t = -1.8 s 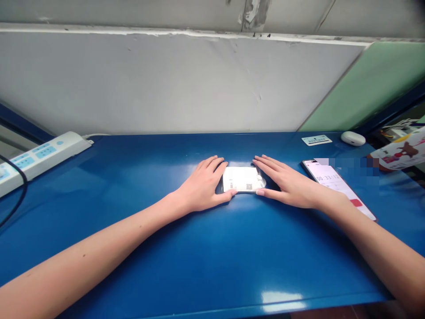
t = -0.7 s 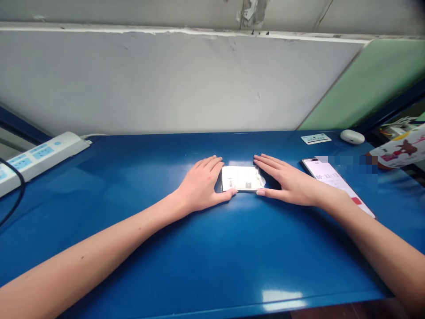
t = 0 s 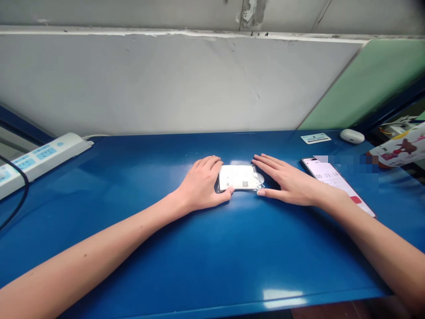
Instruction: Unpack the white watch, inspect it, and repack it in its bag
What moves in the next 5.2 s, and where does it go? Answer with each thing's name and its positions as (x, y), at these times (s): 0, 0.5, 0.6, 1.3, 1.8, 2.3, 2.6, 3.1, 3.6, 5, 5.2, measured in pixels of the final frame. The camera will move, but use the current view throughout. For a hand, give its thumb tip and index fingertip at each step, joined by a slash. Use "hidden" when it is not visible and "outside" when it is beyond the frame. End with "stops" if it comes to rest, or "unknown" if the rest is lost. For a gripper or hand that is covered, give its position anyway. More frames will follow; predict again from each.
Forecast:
left hand: (232, 190)/(227, 167) (233, 194)/(229, 169) (235, 196)/(230, 170) (236, 195)/(232, 172) (235, 195)/(233, 177) (228, 188)/(225, 171) (228, 191)/(228, 171) (233, 191)/(230, 169) (234, 192)/(232, 171) (231, 189)/(228, 167) (231, 190)/(229, 168)
right hand: (258, 195)/(252, 161) (254, 189)/(251, 162) (250, 190)/(248, 164) (264, 180)/(243, 166) (264, 179)/(244, 172) (261, 175)/(253, 171) (258, 181)/(248, 165) (259, 183)/(257, 184) (254, 185)/(249, 180) (261, 181)/(255, 177) (261, 184)/(256, 177)

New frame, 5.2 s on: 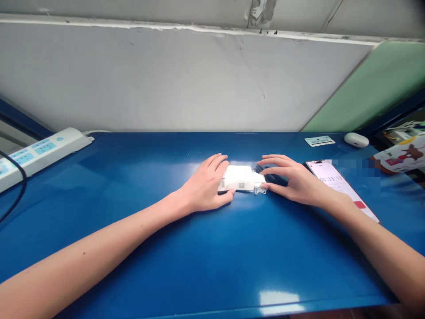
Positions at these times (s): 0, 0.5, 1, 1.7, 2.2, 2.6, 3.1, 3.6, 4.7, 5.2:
white wristwatch: (258, 178) (259, 181) (266, 174) (265, 168) (269, 157) (266, 160) (256, 133) (239, 153) stops
left hand: (233, 191)/(232, 168) (237, 195)/(234, 166) (237, 190)/(231, 168) (237, 191)/(230, 167) (237, 192)/(228, 156) (242, 179)/(250, 157) (256, 169)/(264, 183) (255, 171)/(268, 182) (252, 170)/(252, 179) (243, 169)/(253, 175)
right hand: (263, 185)/(259, 178) (255, 188)/(250, 178) (265, 182)/(264, 174) (264, 180)/(261, 171) (276, 163)/(269, 152) (270, 167)/(262, 150) (257, 121)/(249, 144) (243, 125)/(221, 138) (244, 129)/(225, 134) (240, 126)/(235, 134)

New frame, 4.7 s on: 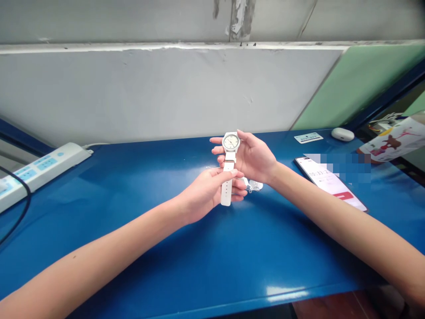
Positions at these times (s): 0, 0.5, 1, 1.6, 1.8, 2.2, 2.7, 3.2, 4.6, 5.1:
white wristwatch: (230, 155) (230, 152) (233, 156) (234, 159) (233, 160) (234, 162) (238, 153) (232, 148) (234, 160) (236, 160)
left hand: (242, 170)/(242, 178) (235, 170)/(244, 175) (247, 179)/(253, 184) (253, 189)/(259, 188) (253, 195)/(257, 189) (252, 187)/(258, 188) (257, 191)/(264, 190) (244, 169)/(244, 160) (247, 168)/(249, 185) (249, 170)/(252, 182)
right hand: (233, 133)/(215, 138) (228, 131)/(224, 138) (223, 145)/(211, 141) (224, 151)/(209, 142) (223, 152)/(208, 145) (221, 146)/(207, 146) (230, 129)/(222, 128) (230, 127)/(225, 132) (232, 127)/(215, 139) (228, 133)/(218, 134)

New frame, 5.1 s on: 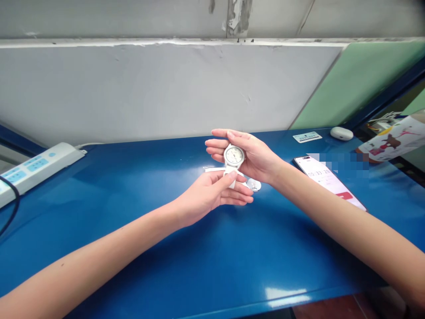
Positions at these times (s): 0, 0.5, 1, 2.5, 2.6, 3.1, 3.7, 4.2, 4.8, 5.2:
white wristwatch: (233, 160) (233, 157) (224, 147) (246, 173) (245, 173) (239, 174) (239, 175) hidden hidden hidden
left hand: (247, 171)/(250, 184) (244, 168)/(245, 181) (218, 160)/(223, 156) (228, 187)/(231, 168) (228, 187)/(231, 168) (228, 188)/(230, 163) (228, 188)/(229, 169) stops
right hand: (225, 133)/(214, 133) (234, 117)/(214, 132) (237, 131)/(227, 142) (249, 171)/(246, 171) (250, 173)/(246, 174) (251, 181)/(240, 179) (251, 182)/(243, 178) (248, 192)/(239, 178) (250, 177)/(243, 174) (246, 187)/(236, 176)

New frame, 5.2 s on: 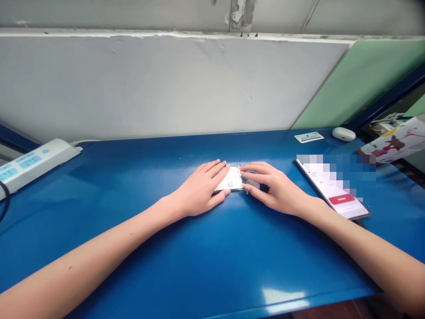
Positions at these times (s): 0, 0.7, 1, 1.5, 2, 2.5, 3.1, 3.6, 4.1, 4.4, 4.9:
clear plastic bag with white card and tag: (229, 178) (229, 179) (229, 178) (229, 179) (229, 178) (229, 177) (229, 178) (228, 179) (232, 176) (235, 180) (250, 174)
left hand: (229, 192)/(232, 169) (229, 191)/(232, 169) (228, 191)/(231, 168) (228, 191)/(232, 169) (228, 192)/(230, 169) (229, 191)/(231, 168) (229, 190)/(230, 169) (228, 190)/(232, 170) (229, 188)/(231, 168) (230, 191)/(235, 171) (228, 193)/(228, 155)
right hand: (247, 188)/(236, 176) (245, 186)/(233, 178) (246, 187)/(234, 177) (244, 188)/(233, 175) (245, 186)/(233, 172) (244, 183)/(238, 177) (241, 188)/(235, 174) (236, 185)/(231, 180) (251, 175)/(238, 162) (252, 174)/(244, 172) (264, 152)/(261, 159)

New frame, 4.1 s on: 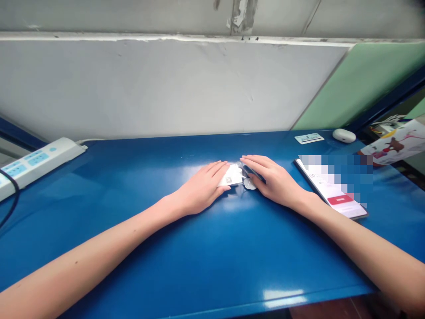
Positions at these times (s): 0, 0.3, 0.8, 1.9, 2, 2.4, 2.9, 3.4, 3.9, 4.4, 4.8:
white wristwatch: hidden hidden (252, 171) (237, 182) (238, 182) (238, 183) (238, 183) (238, 181) stops
clear plastic bag with white card and tag: (232, 175) (235, 180) (250, 174) (238, 185) (238, 185) (238, 185) (238, 185) (238, 184) (231, 181) stops
left hand: (229, 187)/(232, 168) (230, 190)/(236, 170) (228, 192)/(228, 155) (231, 206)/(229, 166) (232, 208)/(229, 167) (233, 208)/(229, 167) (234, 208)/(230, 167) (229, 200)/(228, 165) (230, 194)/(229, 167) (229, 199)/(225, 168) (227, 200)/(225, 169)
right hand: (251, 175)/(239, 162) (252, 173)/(244, 172) (264, 153)/(261, 159) (248, 203)/(240, 164) stops

